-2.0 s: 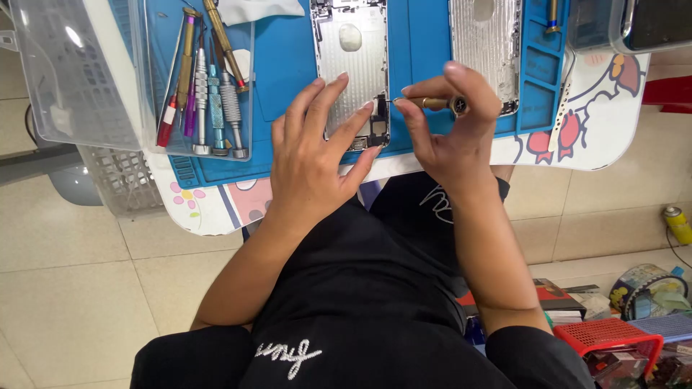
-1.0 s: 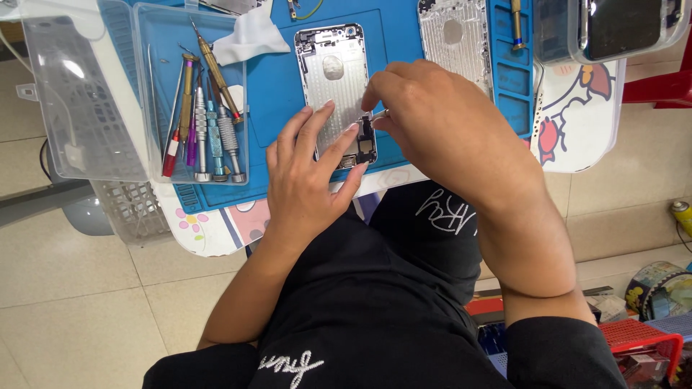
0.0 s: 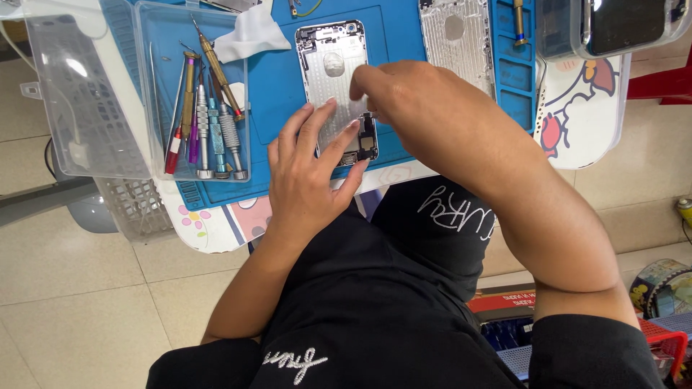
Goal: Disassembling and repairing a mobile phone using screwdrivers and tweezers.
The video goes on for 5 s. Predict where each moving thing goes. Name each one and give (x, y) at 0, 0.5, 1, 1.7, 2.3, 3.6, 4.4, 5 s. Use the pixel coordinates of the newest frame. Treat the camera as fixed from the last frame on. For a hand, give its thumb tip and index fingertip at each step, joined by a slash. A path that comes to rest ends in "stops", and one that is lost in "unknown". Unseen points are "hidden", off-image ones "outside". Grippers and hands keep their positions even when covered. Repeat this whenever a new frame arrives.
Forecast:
gold precision screwdriver with black cap: (385, 98) (387, 91) (374, 98) (410, 94) (407, 98) hidden hidden hidden
right hand: (393, 103)/(366, 87) (371, 109)/(361, 47) (359, 115)/(370, 87) (396, 96)/(398, 89) (392, 100)/(393, 92) (369, 117)/(377, 106) (384, 113)/(356, 100) (386, 112)/(360, 89)

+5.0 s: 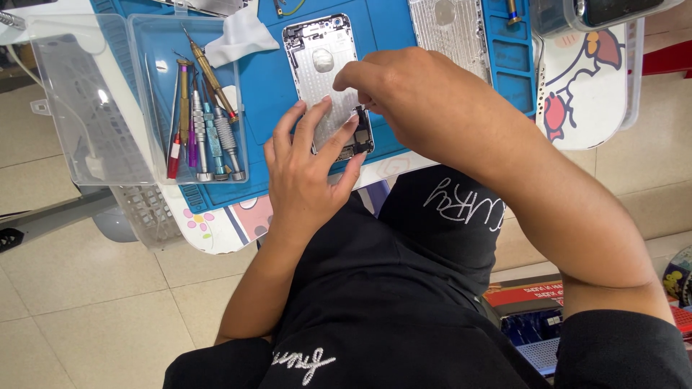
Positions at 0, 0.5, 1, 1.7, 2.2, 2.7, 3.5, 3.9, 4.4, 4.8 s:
gold precision screwdriver with black cap: hidden (436, 88) (433, 96) (415, 104) (417, 101) (410, 103) hidden hidden (366, 102) (419, 86)
left hand: (362, 157)/(356, 122) (360, 157)/(350, 117) (360, 155)/(345, 113) (363, 154)/(348, 114) (362, 154)/(348, 116) (363, 155)/(348, 117) (356, 155)/(343, 116) (356, 156)/(344, 117) (357, 157)/(346, 119) (356, 156)/(341, 113)
right hand: (375, 101)/(347, 78) (412, 87)/(427, 39) (434, 88)/(436, 88) (409, 100)/(410, 95) (413, 98)/(411, 93) (402, 99)/(403, 96) (352, 105)/(375, 91) (356, 109)/(362, 93) (366, 109)/(348, 88) (408, 82)/(418, 64)

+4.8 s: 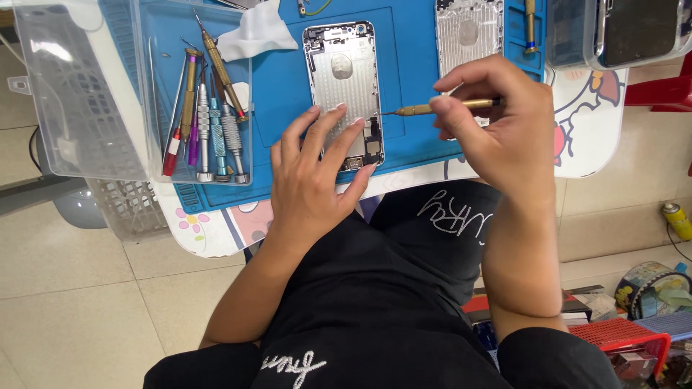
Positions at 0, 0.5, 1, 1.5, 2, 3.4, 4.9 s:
gold precision screwdriver with black cap: (446, 106) (444, 119) (417, 131) (410, 133) (402, 137) hidden hidden
right hand: (435, 101)/(446, 84) (454, 125)/(439, 114) (413, 134)/(405, 129) (402, 133)/(400, 129) (381, 145)/(382, 131) (376, 140)/(373, 112) (409, 142)/(383, 133)

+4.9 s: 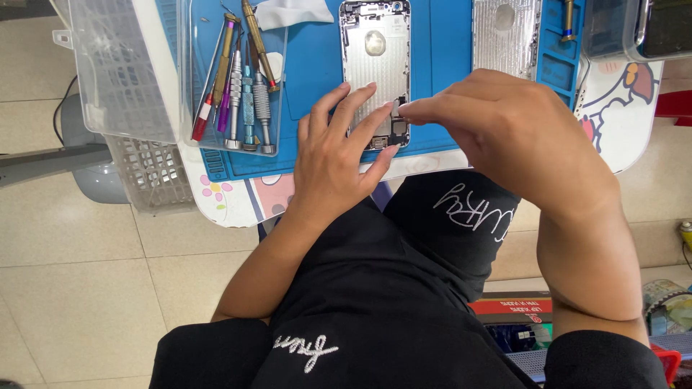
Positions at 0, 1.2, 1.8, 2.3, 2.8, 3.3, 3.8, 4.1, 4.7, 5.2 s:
gold precision screwdriver with black cap: hidden (472, 114) (445, 115) (454, 115) (450, 114) (453, 114) (469, 111) (470, 111) (472, 109) (460, 107)
left hand: (393, 149)/(389, 105) (393, 150)/(385, 102) (392, 150)/(385, 106) (393, 149)/(385, 105) (392, 150)/(386, 107) (393, 151)/(387, 109) (403, 165)/(404, 132) (400, 161)/(399, 133) (399, 158)/(395, 114) (401, 159)/(397, 113)
right hand: (440, 120)/(415, 109) (499, 113)/(476, 103) (454, 109)/(440, 106) (469, 111)/(446, 112) (463, 106)/(442, 108) (465, 105)/(443, 107) (496, 106)/(469, 107) (498, 107)/(469, 107) (496, 108)/(472, 101) (471, 104)/(451, 99)

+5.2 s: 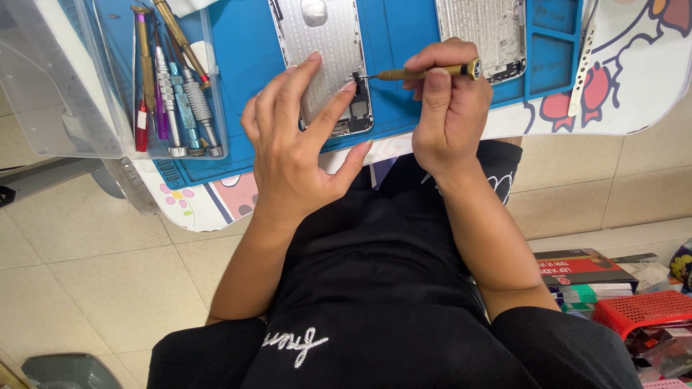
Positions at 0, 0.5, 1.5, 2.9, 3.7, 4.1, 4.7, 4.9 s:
gold precision screwdriver with black cap: (424, 73) (424, 73) (426, 72) (425, 89) (426, 86) (426, 86) (448, 55) (421, 64)
left hand: (368, 142)/(352, 90) (367, 144)/(352, 90) (366, 145)/(353, 89) (357, 137)/(337, 86) (357, 138)/(339, 87) (361, 138)/(341, 88) (360, 138)/(340, 87) (362, 141)/(348, 86)
right hand: (433, 70)/(416, 64) (437, 72)/(417, 65) (438, 68)/(417, 64) (444, 82)/(419, 85) (443, 79)/(417, 80) (441, 77)/(416, 84) (465, 81)/(453, 50) (433, 81)/(419, 60)

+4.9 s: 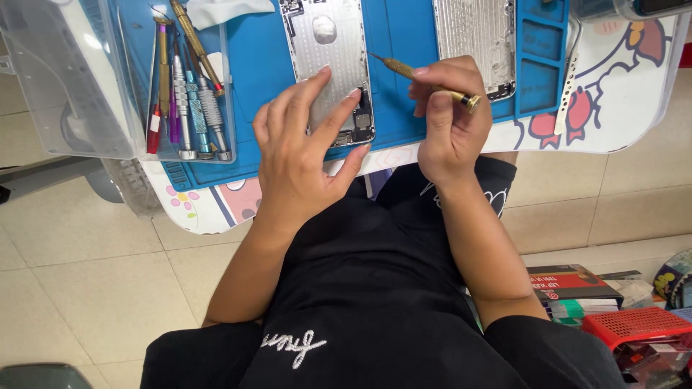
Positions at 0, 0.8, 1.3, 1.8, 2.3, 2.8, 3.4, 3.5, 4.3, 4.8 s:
gold precision screwdriver with black cap: (426, 79) (429, 82) (427, 83) (431, 92) (431, 97) (422, 119) (408, 118) (407, 119) (378, 139) (372, 145)
left hand: (368, 149)/(357, 97) (369, 148)/(353, 98) (368, 151)/(359, 109) (364, 145)/(355, 105) (365, 149)/(350, 99) (364, 148)/(355, 104) (366, 154)/(348, 102) (366, 156)/(348, 105) (362, 157)/(336, 99) (362, 155)/(340, 98)
right hand: (437, 94)/(424, 75) (443, 93)/(425, 78) (441, 94)/(423, 79) (447, 95)/(427, 85) (451, 96)/(428, 91) (429, 118)/(408, 116) (411, 116)/(398, 114) (406, 120)/(396, 115) (353, 139)/(366, 132) (347, 147)/(375, 140)

